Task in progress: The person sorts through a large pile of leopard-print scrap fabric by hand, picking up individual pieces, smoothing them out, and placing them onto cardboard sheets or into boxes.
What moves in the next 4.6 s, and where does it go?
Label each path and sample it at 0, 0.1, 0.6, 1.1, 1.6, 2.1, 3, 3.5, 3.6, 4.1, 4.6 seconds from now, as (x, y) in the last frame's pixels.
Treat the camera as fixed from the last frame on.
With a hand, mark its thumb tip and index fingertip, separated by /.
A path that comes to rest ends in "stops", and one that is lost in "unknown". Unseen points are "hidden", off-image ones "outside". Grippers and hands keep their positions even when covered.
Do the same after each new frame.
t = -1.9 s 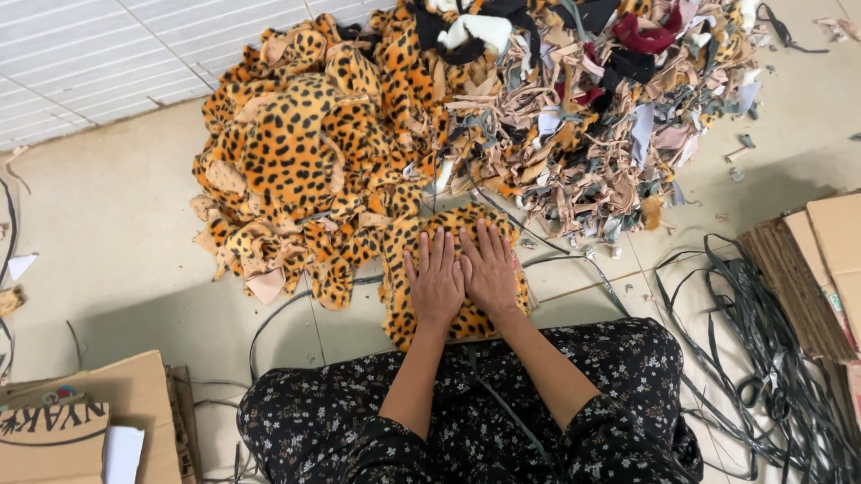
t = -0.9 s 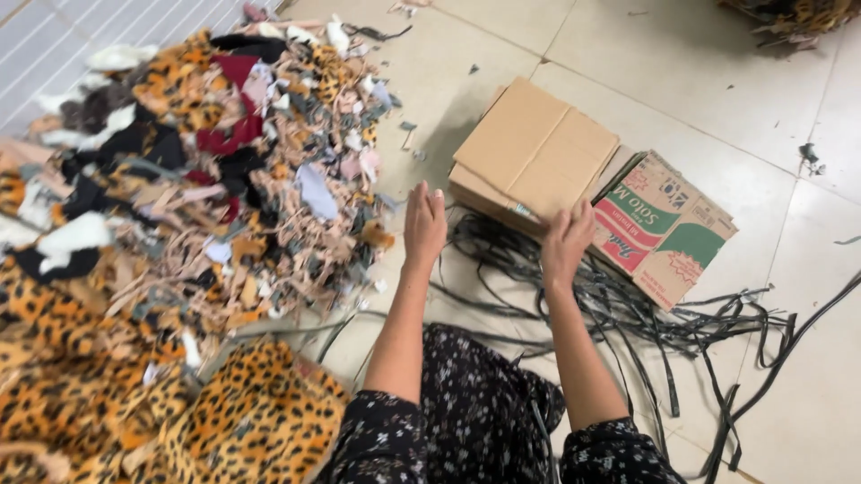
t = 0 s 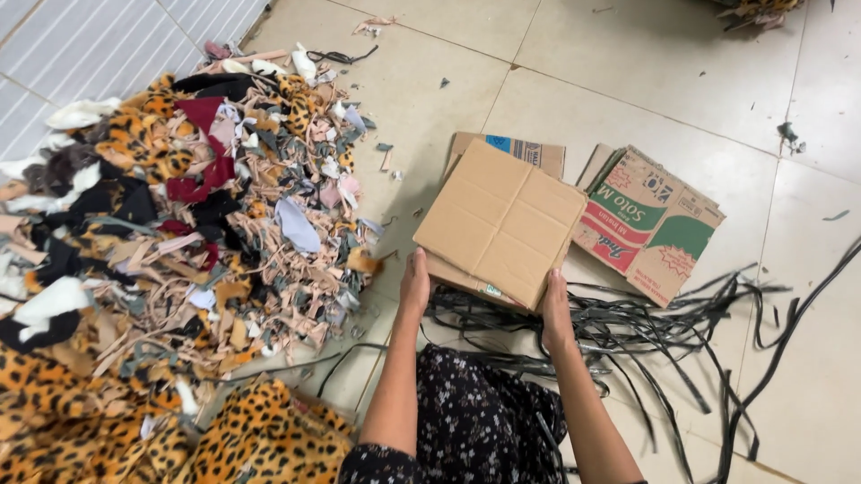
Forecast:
plain square cardboard sheet: (500, 222) (497, 244) (494, 254) (436, 306) outside outside outside outside stops
stack of flattened printed cardboard: (492, 255) (488, 271) (492, 269) (525, 208) stops
left hand: (421, 239)/(413, 248) (416, 262)/(409, 267) (422, 260)/(414, 246) (390, 333)/(390, 306) outside outside (233, 469)/(190, 462) (204, 483)/(170, 475) outside outside outside
right hand: (555, 265)/(554, 266) (555, 287)/(552, 285) (527, 286)/(563, 270) (500, 303)/(531, 280) (312, 432)/(308, 387) (308, 436)/(292, 399) (239, 465)/(210, 445) (238, 461)/(207, 443) (225, 464)/(206, 437) outside outside

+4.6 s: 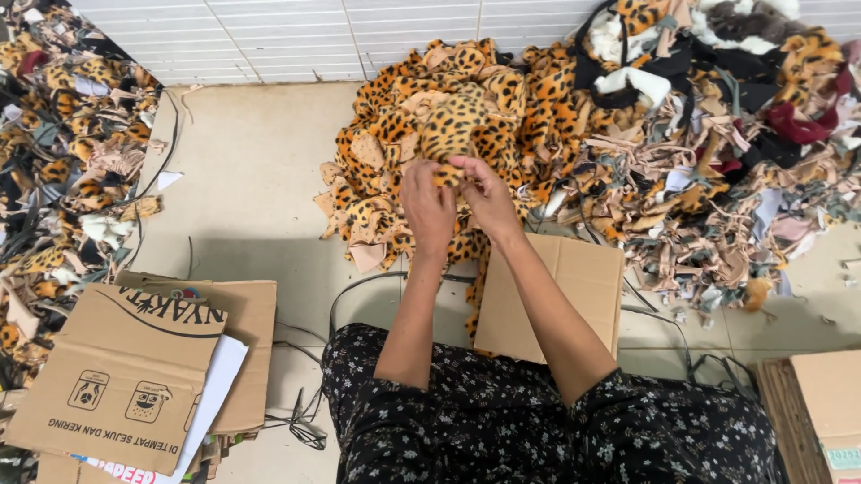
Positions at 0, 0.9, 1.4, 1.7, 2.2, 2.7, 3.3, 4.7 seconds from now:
tapered leopard-print fabric piece: (455, 137) (493, 216) (551, 271) (553, 273) (555, 269) (566, 270) (545, 280) (566, 268)
left hand: (445, 184)/(442, 169) (419, 177)/(424, 190) (508, 236)/(501, 232) (507, 242)/(500, 234) (501, 234)/(493, 223) (568, 325)/(551, 307) (572, 325)/(573, 319) (482, 242)/(461, 235)
right hand: (461, 182)/(449, 155) (534, 234)/(534, 215) (612, 270)/(614, 259) (607, 272)/(619, 260) (619, 261)/(623, 250) (568, 222)/(560, 201) (558, 296)/(566, 295) (611, 248)/(618, 237)

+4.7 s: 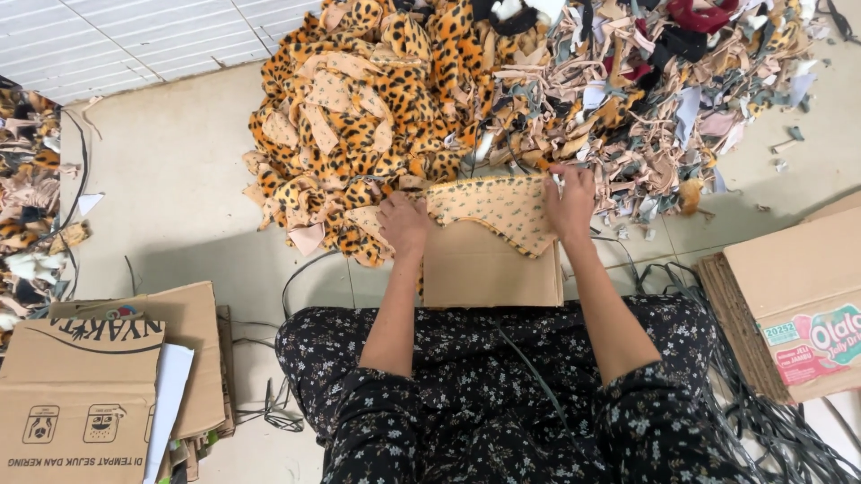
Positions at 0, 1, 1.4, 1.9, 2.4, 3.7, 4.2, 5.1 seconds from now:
wide leopard-print fabric piece: (366, 222) (366, 222) (366, 222) (386, 227) (387, 228) (489, 252) (490, 252) (485, 273)
left hand: (421, 201)/(400, 198) (442, 196)/(410, 188) (432, 190)/(427, 189) (371, 227)/(365, 226) (337, 199)/(373, 201) (430, 235)/(416, 225) (431, 251)/(413, 245) (416, 282)/(406, 281)
right hand: (547, 180)/(551, 168) (483, 210)/(475, 204) (480, 214)/(472, 208) (416, 233)/(400, 227) (391, 196)/(397, 209) (566, 244)/(577, 226) (565, 263)/(572, 247) (563, 271)/(575, 256)

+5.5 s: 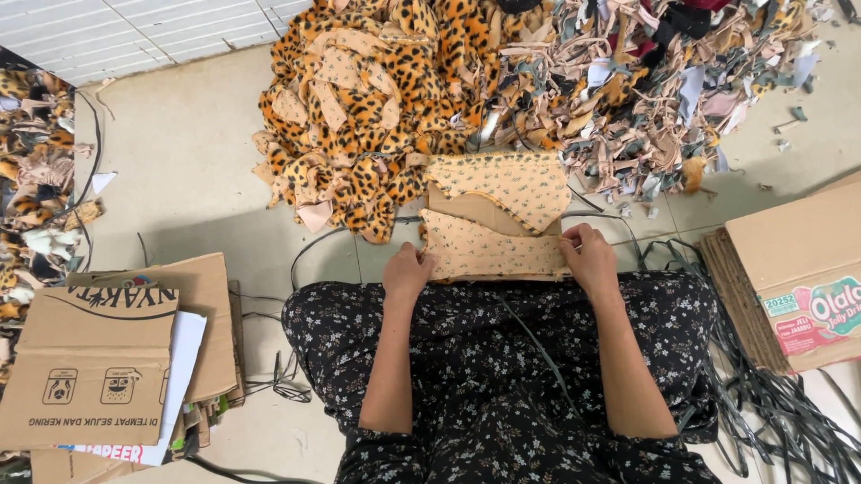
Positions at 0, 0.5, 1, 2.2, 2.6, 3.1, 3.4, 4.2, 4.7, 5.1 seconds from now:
small leopard-print fabric strip: hidden hidden hidden (321, 148) (353, 132) (461, 196) (479, 202) (487, 196) stops
left hand: (433, 260)/(419, 262) (423, 250)/(417, 243) (434, 246)/(414, 230) (374, 153)/(368, 155) (392, 136)/(389, 133) (453, 187)/(447, 189) (465, 198)/(462, 196) (441, 222)/(428, 212) (441, 221)/(433, 216) (436, 208)/(435, 209)
right hand: (559, 246)/(565, 240) (559, 244)/(564, 238) (552, 241)/(558, 235) (402, 165)/(392, 157) (424, 147)/(412, 146) (490, 218)/(498, 207) (503, 224)/(515, 215) (531, 243)/(527, 238) (537, 230)/(537, 229) (543, 230)/(546, 231)

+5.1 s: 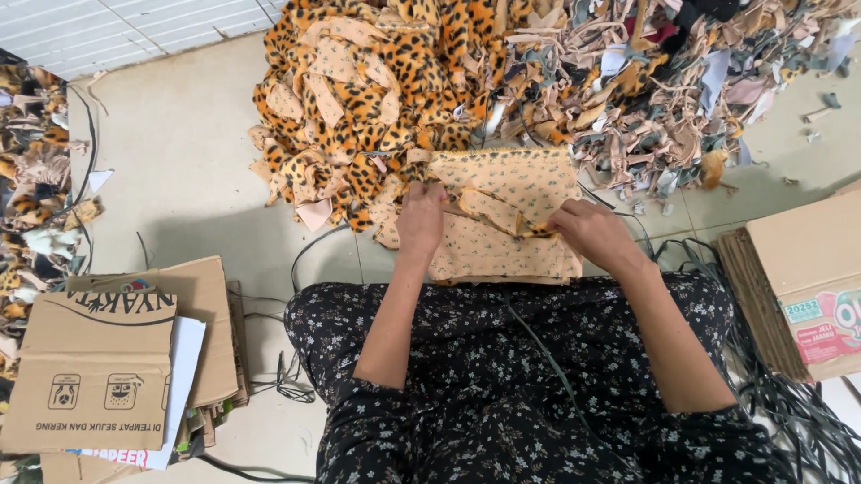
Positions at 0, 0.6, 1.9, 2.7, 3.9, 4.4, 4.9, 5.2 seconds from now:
small leopard-print fabric strip: (494, 212) (461, 203) (517, 218) stops
narrow leopard-print fabric scrap: hidden hidden hidden hidden (380, 75) (381, 132) (421, 159) (424, 166)
left hand: (441, 205)/(440, 206) (430, 201)/(434, 179) (326, 171)/(301, 159) (346, 211)/(344, 212) (347, 206)/(332, 198) (356, 117)/(379, 115) (386, 140)/(394, 140) (397, 149)/(416, 148)
right hand: (553, 228)/(556, 229) (472, 211)/(474, 213) (345, 159)/(343, 151) (386, 223)/(372, 210) (387, 116)/(382, 103) (405, 136)/(403, 122) (473, 176)/(466, 172) (437, 189)/(441, 156)

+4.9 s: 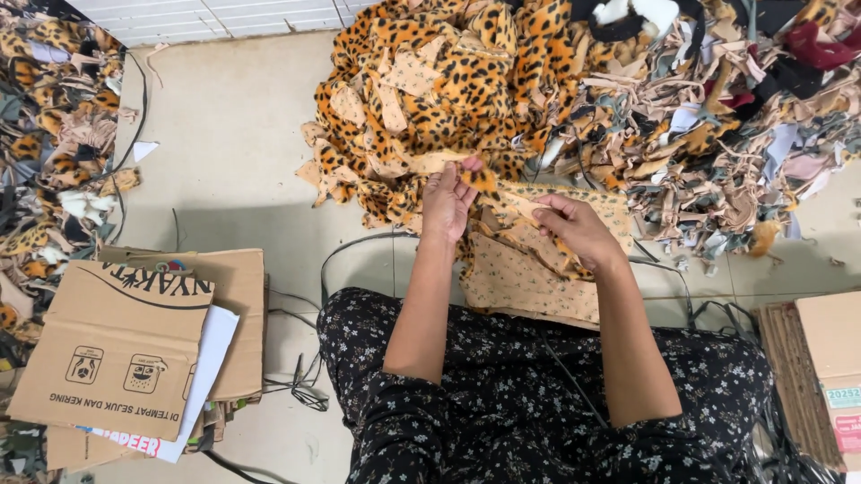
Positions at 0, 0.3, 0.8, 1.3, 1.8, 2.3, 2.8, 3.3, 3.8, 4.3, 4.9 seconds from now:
narrow leopard-print fabric scrap: (487, 187) (490, 195) (460, 184) (477, 190) (505, 207) (534, 193) (632, 210) (602, 196) (613, 198) (603, 182) (578, 129)
left hand: (453, 162)/(461, 163) (463, 173)/(482, 175) (457, 178)/(469, 183) (467, 182)/(476, 187) (467, 175)/(486, 178) (520, 177)/(526, 174) (628, 197)/(635, 202) (595, 177)/(601, 177) (599, 198)/(604, 193) (585, 181)/(578, 165) (565, 121)/(573, 102)
right hand: (538, 213)/(530, 207) (505, 221)/(510, 188) (474, 214)/(471, 204) (488, 217)/(488, 225) (536, 232)/(536, 209) (700, 270)/(699, 259) (660, 255)/(661, 244) (600, 234)/(601, 215) (600, 227)/(605, 227) (617, 203)/(612, 199) (611, 147)/(601, 146)

